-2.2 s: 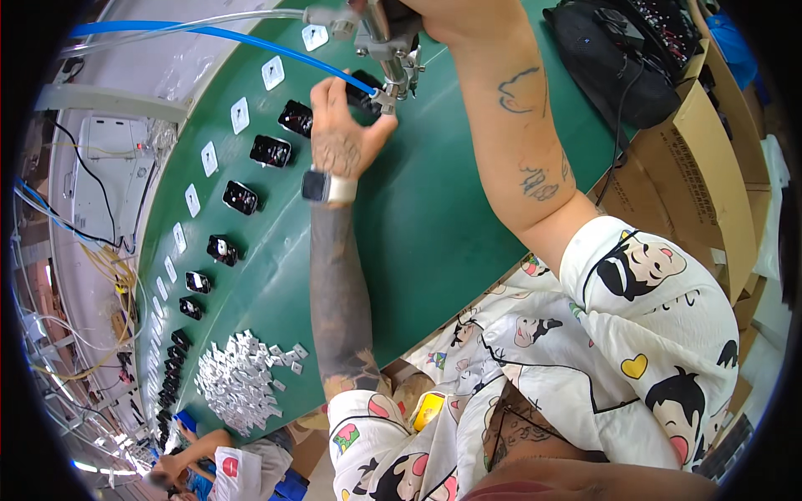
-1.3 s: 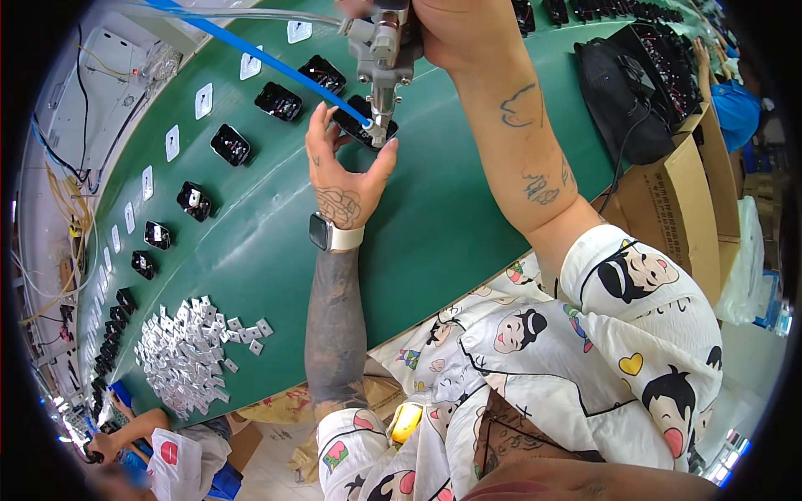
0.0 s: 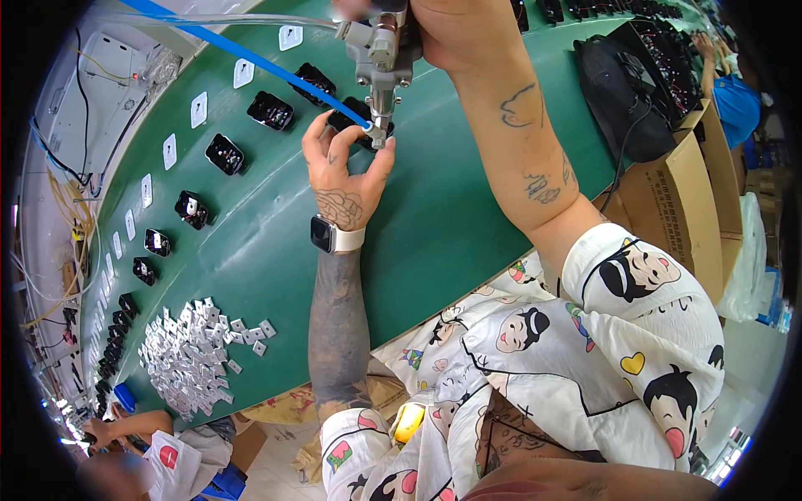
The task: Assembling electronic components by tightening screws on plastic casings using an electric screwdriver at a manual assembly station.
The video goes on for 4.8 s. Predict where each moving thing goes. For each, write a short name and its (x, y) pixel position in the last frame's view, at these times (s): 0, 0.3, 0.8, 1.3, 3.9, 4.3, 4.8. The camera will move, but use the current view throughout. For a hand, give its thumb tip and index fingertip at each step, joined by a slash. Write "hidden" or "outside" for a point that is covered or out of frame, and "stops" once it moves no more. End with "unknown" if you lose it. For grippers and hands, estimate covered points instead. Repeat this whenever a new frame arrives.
electric screwdriver with blue feed hose: (382, 48) (382, 52) (394, 36) (367, 58) (450, 37) (440, 37) (442, 32)
black plastic casing: (362, 123) (366, 121) (368, 127) (369, 134) (341, 75) stops
small square metal plate: hidden hidden hidden hidden (234, 262) (183, 195) (197, 176)
left hand: (386, 142)/(359, 121) (386, 142)/(354, 122) (387, 147)/(333, 108) (393, 148)/(332, 107) (238, 268)/(225, 264) (189, 197)/(180, 193) (199, 181)/(195, 178)

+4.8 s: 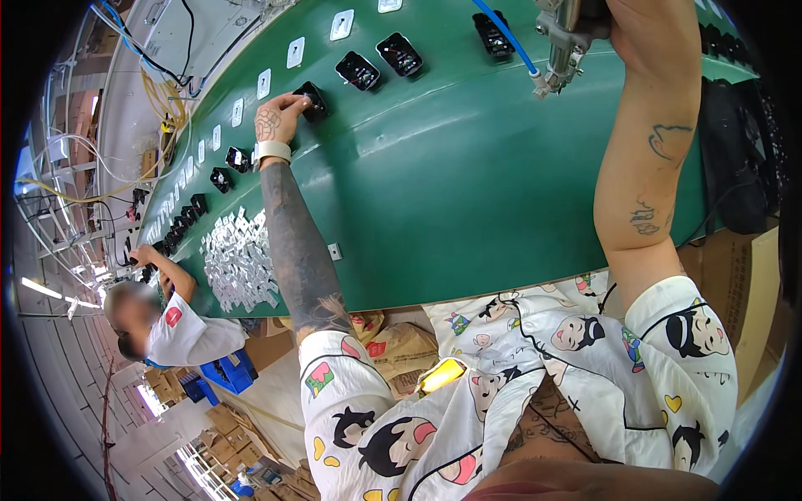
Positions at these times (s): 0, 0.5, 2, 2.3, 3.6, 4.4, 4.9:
small square metal plate: (306, 99) (307, 101) (290, 116) stops
small square metal plate: hidden hidden (314, 173) (328, 170) (334, 81) (326, 86) (326, 86)
small square metal plate: hidden hidden hidden hidden hidden (283, 216) (306, 131)
left hand: (307, 103)/(303, 100) (307, 102)/(294, 97) (309, 168)/(310, 162) (325, 175)/(318, 163) (333, 84)/(319, 82) (286, 217)/(277, 208) (309, 130)/(303, 123)

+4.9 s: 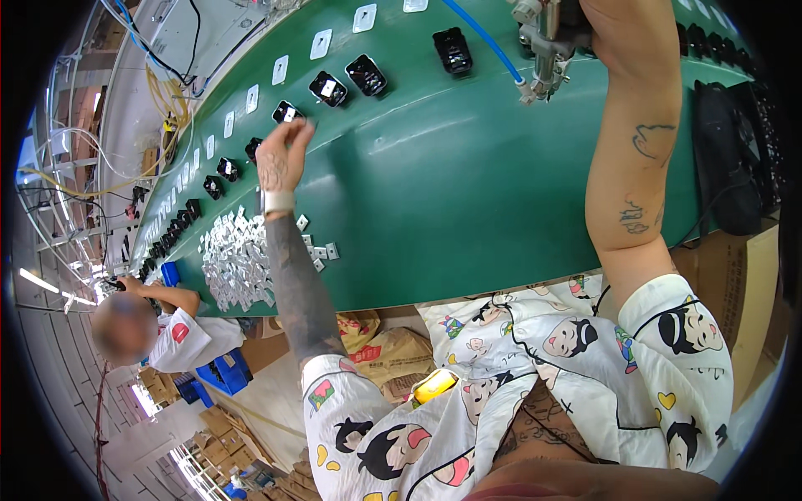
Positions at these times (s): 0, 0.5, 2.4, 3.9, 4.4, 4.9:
electric screwdriver with blue feed hose: (551, 33) (556, 37) (534, 55) (608, 34) stops
small square metal plate: (308, 123) (362, 71) (343, 90) stops
small square metal plate: hidden hidden (350, 238) (407, 63) stops
left hand: (310, 133)/(304, 126) (349, 75)/(347, 77) (349, 243)/(339, 233) (406, 38)/(390, 30) (578, 389)/(575, 409) (646, 407)/(633, 412)

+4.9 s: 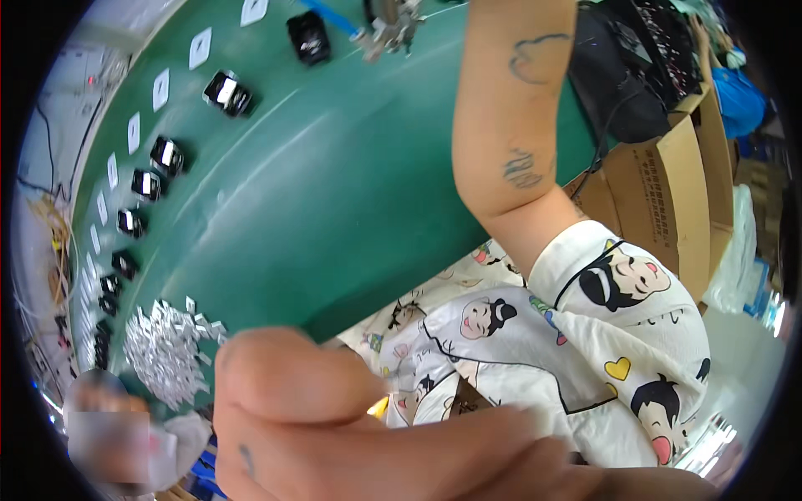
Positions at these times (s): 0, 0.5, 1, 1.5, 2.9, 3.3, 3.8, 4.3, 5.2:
electric screwdriver with blue feed hose: outside outside outside (273, 61) (283, 53) (289, 43) (283, 51) (278, 56) outside
black plastic casing: (309, 38) (322, 31) (322, 97) (326, 100) (314, 99) (321, 98) (326, 100) (328, 104) (264, 48)
left hand: (541, 471)/(533, 467) (314, 56)/(300, 2) (344, 122)/(293, 69) (354, 122)/(300, 81) (350, 112)/(293, 74) (353, 116)/(297, 75) (361, 118)/(299, 72) (361, 118)/(301, 73) (369, 42)/outside

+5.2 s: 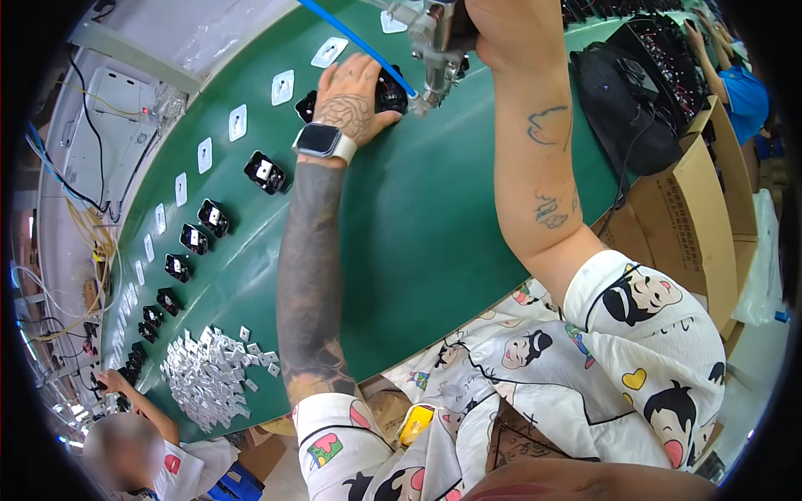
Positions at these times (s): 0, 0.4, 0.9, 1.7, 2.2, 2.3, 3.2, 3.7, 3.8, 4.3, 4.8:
electric screwdriver with blue feed hose: (442, 41) (433, 42) (353, 129) (344, 133) (368, 113) (347, 125) (327, 141) (323, 144) (317, 149) (445, 56) (508, 44)
black plastic casing: (390, 93) (377, 110) (369, 174) (359, 169) (362, 172) (364, 171) (364, 175) (362, 174) (364, 173) (362, 110) (351, 105)
left hand: (390, 115)/(374, 61) (390, 131)/(359, 84) (390, 193)/(325, 148) (388, 190)/(317, 160) (390, 187)/(320, 157) (392, 190)/(320, 157) (393, 191)/(317, 160) (393, 190)/(318, 161) (391, 188)/(322, 159) (379, 130)/(339, 96) (397, 119)/(379, 97)
right hand: outside outside (249, 26)/outside (234, 49)/(241, 22) outside outside (227, 66)/(236, 49) (232, 83)/(236, 59) (225, 93)/(230, 66) outside outside

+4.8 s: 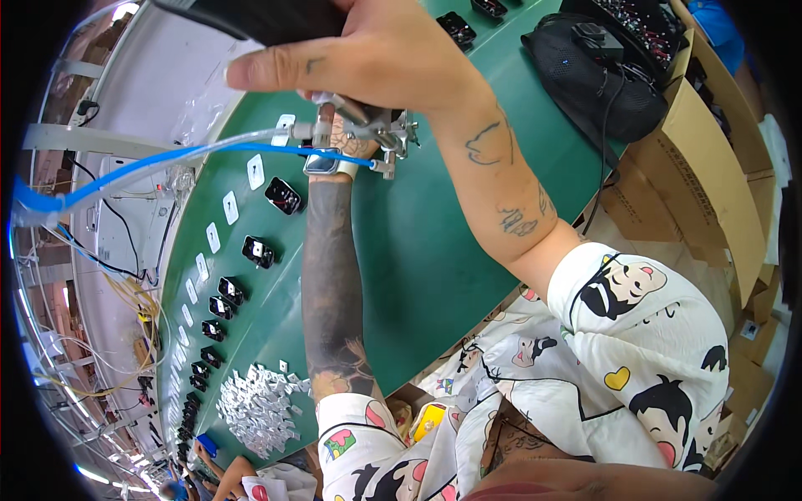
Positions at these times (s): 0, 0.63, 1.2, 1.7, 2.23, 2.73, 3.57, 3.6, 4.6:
electric screwdriver with blue feed hose: (361, 110) (289, 198) (286, 207) (300, 178) (277, 212) (278, 220) (294, 155) (300, 150) (312, 158)
black plastic casing: (311, 172) (290, 183) stops
black plastic casing: hidden (355, 204) (348, 206) (350, 199) (351, 209) (354, 211) (346, 114) (346, 114) hidden
left hand: (370, 154)/(349, 138) (380, 215)/(326, 192) (379, 216)/(314, 195) (376, 210)/(316, 191) (381, 216)/(305, 200) (380, 219)/(307, 204) (366, 127)/(327, 106) (366, 131)/(324, 108) (282, 332)/(272, 334)
right hand: (239, 77)/(231, 35) (161, 144)/(191, 126) (185, 169)/(180, 140) (166, 98)/(181, 54) (179, 174)/(175, 136) (185, 196)/(185, 164) (232, 124)/(209, 66) (236, 120)/(214, 60) (247, 129)/(218, 74)

